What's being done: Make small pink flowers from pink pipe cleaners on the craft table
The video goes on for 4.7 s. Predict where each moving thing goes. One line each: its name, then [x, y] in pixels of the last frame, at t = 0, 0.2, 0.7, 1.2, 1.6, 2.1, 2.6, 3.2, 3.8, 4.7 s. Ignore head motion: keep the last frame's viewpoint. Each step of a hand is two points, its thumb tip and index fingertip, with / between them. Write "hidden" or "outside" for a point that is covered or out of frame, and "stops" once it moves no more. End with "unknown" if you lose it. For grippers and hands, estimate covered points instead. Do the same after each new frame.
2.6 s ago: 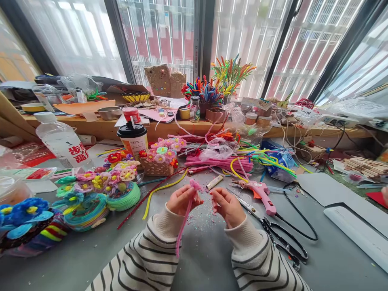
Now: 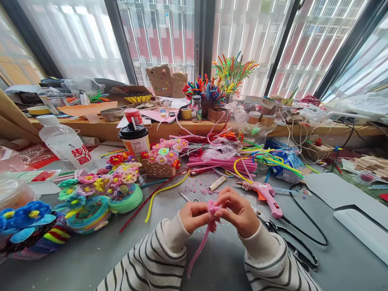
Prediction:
pink pipe cleaner flower: [213, 210] [213, 209] [211, 206] [210, 204] [212, 208] [210, 209] [209, 199] [209, 203] [210, 204] [210, 199]
left hand: [217, 215]/[219, 222] [217, 216]/[216, 211] [214, 208]/[208, 204] [211, 204]/[207, 202] [212, 210]/[205, 211] [213, 210]/[207, 210] [211, 204]/[207, 198] [208, 207]/[210, 204] [204, 202]/[211, 197] [208, 204]/[211, 198]
right hand: [217, 212]/[215, 208] [216, 207]/[216, 209] [212, 203]/[213, 207] [212, 204]/[212, 205] [213, 205]/[214, 209] [211, 207]/[213, 211] [213, 201]/[213, 202] [216, 204]/[212, 206] [213, 206]/[210, 203] [215, 203]/[210, 200]

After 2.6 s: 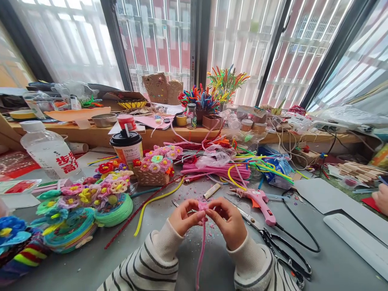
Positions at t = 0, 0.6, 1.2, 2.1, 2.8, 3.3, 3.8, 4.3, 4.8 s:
left hand: [206, 214]/[202, 208] [202, 218]/[204, 215] [198, 212]/[205, 207] [202, 214]/[205, 207] [204, 212]/[204, 207] [203, 210]/[202, 208] [202, 212]/[202, 215] [205, 212]/[205, 212] [204, 214]/[204, 217]

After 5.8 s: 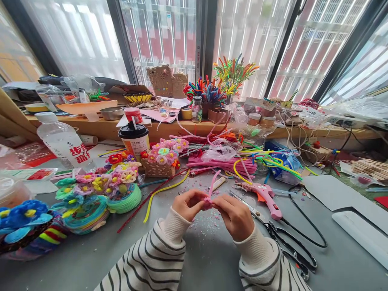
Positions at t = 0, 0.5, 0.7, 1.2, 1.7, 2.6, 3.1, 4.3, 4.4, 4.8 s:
pink pipe cleaner flower: [207, 200] [211, 204] [210, 201] [210, 208] [212, 202] [212, 213] [193, 194] [189, 180] [184, 176] [183, 173]
left hand: [210, 204]/[208, 199] [211, 209]/[211, 203] [211, 205]/[210, 198] [213, 210]/[210, 210] [213, 208]/[211, 209] [213, 212]/[218, 206] [203, 202]/[204, 200] [197, 188]/[200, 189] [194, 187]/[197, 186] [190, 183]/[193, 184]
right hand: [216, 207]/[210, 208] [213, 207]/[210, 210] [216, 205]/[211, 209] [212, 210]/[210, 214] [218, 204]/[213, 206] [222, 214]/[215, 217] [209, 211]/[204, 209] [201, 208]/[198, 223] [202, 207]/[200, 222] [217, 195]/[214, 213]

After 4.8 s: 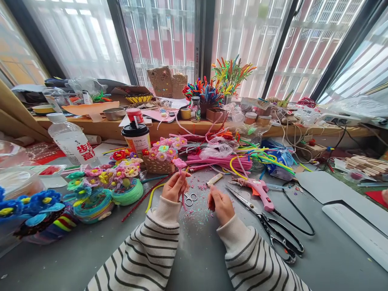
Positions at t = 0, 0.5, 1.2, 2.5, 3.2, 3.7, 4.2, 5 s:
pink pipe cleaner flower: [180, 167] [191, 183] [191, 185] [174, 173] [184, 168] [183, 172] [198, 189] [172, 171]
yellow pipe cleaner: [160, 185] [160, 185] [160, 185] [160, 185] [160, 185] [160, 185] [160, 185] [178, 164]
left hand: [187, 175]/[190, 177] [194, 192]/[190, 199] [196, 193]/[193, 201] [179, 178]/[178, 185] [192, 170]/[182, 181] [185, 174]/[179, 185] [193, 182]/[190, 192] [166, 182]/[164, 185]
right hand: [212, 186]/[209, 202] [222, 185]/[211, 189] [227, 196]/[217, 196] [230, 186]/[234, 196] [230, 182]/[233, 202] [224, 183]/[228, 204] [239, 172]/[241, 178] [218, 191]/[220, 203]

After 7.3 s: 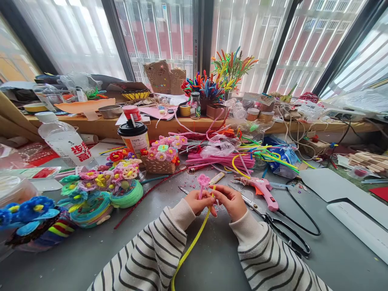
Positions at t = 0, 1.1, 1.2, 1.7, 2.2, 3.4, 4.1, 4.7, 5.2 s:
yellow pipe cleaner: [190, 248] [183, 249] [183, 248] [185, 247] [184, 245] [175, 238] [176, 236] [173, 238] [169, 239]
left hand: [217, 198]/[216, 203] [216, 199]/[216, 205] [216, 197]/[215, 204] [215, 193]/[213, 204] [216, 194]/[213, 206] [214, 193]/[211, 209] [214, 196]/[215, 207] [216, 205]/[219, 211] [215, 208]/[217, 215]
right hand: [214, 193]/[210, 188] [216, 196]/[209, 192] [217, 196]/[209, 191] [215, 197]/[208, 195] [216, 197]/[211, 198] [216, 197]/[212, 198] [215, 199]/[215, 201] [216, 196]/[213, 200] [215, 202]/[212, 204]

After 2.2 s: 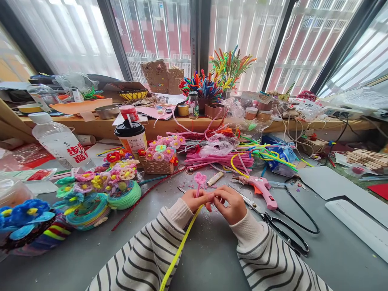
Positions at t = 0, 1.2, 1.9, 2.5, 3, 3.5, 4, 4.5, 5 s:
yellow pipe cleaner: [181, 247] [172, 240] [174, 238] [171, 240] [166, 242] [166, 242] [169, 240] [175, 241] [193, 242]
left hand: [214, 194]/[212, 206] [212, 193]/[209, 209] [212, 196]/[213, 207] [214, 205]/[217, 211] [214, 208]/[215, 215] [214, 210]/[215, 216] [213, 199]/[215, 205] [213, 192]/[215, 208] [213, 194]/[210, 206]
right hand: [214, 197]/[209, 198] [214, 197]/[210, 198] [213, 199]/[213, 201] [214, 196]/[212, 200] [213, 202]/[210, 204] [213, 204]/[215, 211] [214, 195]/[212, 197] [214, 199]/[213, 200] [211, 198]/[210, 199]

